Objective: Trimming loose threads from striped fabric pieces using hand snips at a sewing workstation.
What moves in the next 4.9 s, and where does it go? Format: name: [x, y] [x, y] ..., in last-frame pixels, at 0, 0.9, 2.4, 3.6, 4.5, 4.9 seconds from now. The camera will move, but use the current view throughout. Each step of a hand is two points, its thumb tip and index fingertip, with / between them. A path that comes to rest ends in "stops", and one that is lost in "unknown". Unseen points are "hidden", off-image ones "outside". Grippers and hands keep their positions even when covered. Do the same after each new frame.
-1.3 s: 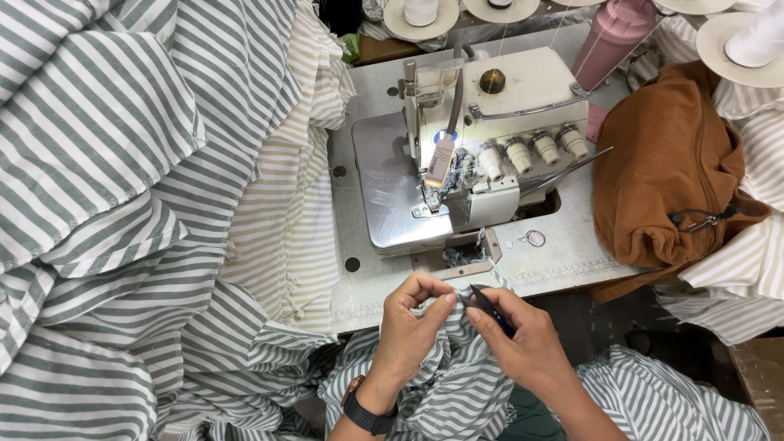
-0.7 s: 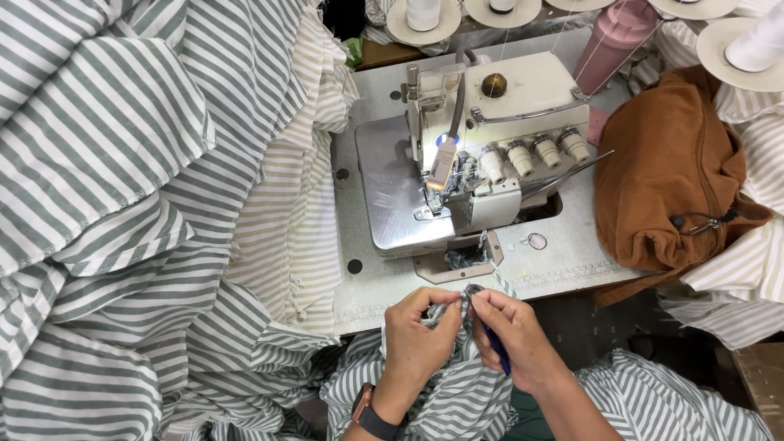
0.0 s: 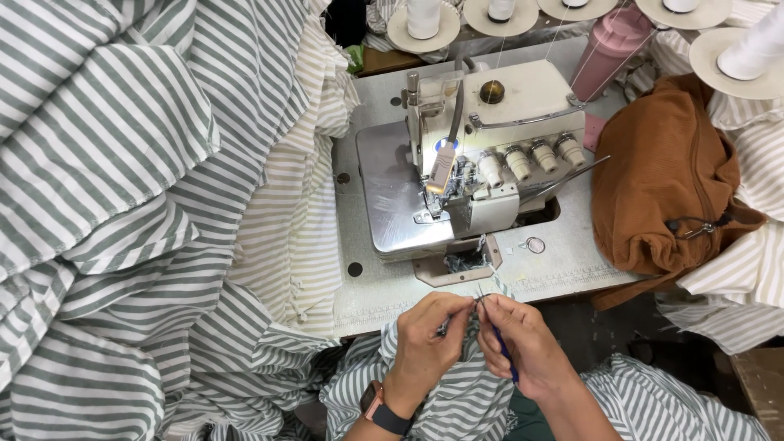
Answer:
blue thread snips: [500, 339] [507, 313] [533, 292] [551, 258] [556, 264] [556, 264]
green and white striped garment: [459, 386] [461, 386] [461, 376] [467, 373] [531, 395] [456, 364]
left hand: [468, 308]/[472, 305] [469, 319]/[460, 305] [471, 324]/[451, 291] [454, 329]/[427, 297] [497, 401]/[446, 394] [418, 318]/[399, 319]
right hand: [486, 302]/[483, 325] [471, 306]/[468, 313] [492, 294]/[493, 305] [535, 259]/[553, 236] [656, 347]/[651, 317] [516, 347]/[508, 320]

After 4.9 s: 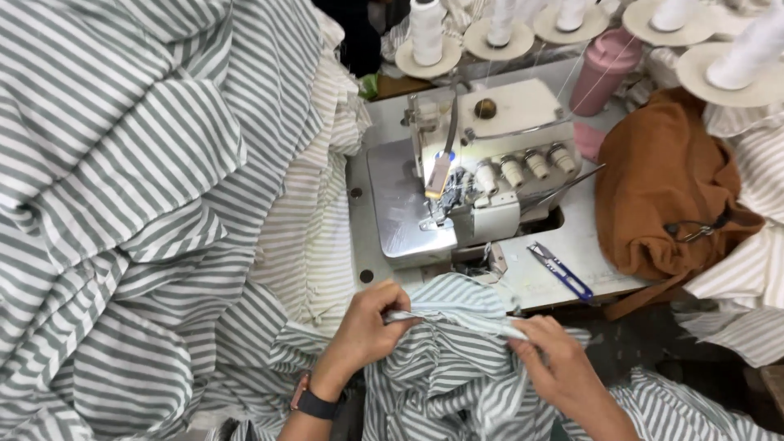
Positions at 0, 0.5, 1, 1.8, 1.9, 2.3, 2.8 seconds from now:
green and white striped garment: [456, 361] [454, 368] [448, 372] [444, 374] [446, 373] [444, 369] [445, 365]
left hand: [420, 317]/[400, 316] [434, 349]/[429, 339] [425, 334]/[426, 326] [419, 334]/[422, 338] [415, 336]/[418, 338] [413, 316]/[416, 303] [410, 311]/[425, 309]
right hand: [515, 346]/[507, 321] [447, 323]/[445, 316] [434, 331]/[427, 319] [439, 323]/[442, 307] [451, 316]/[451, 305] [456, 336]/[463, 314] [487, 328]/[462, 320]

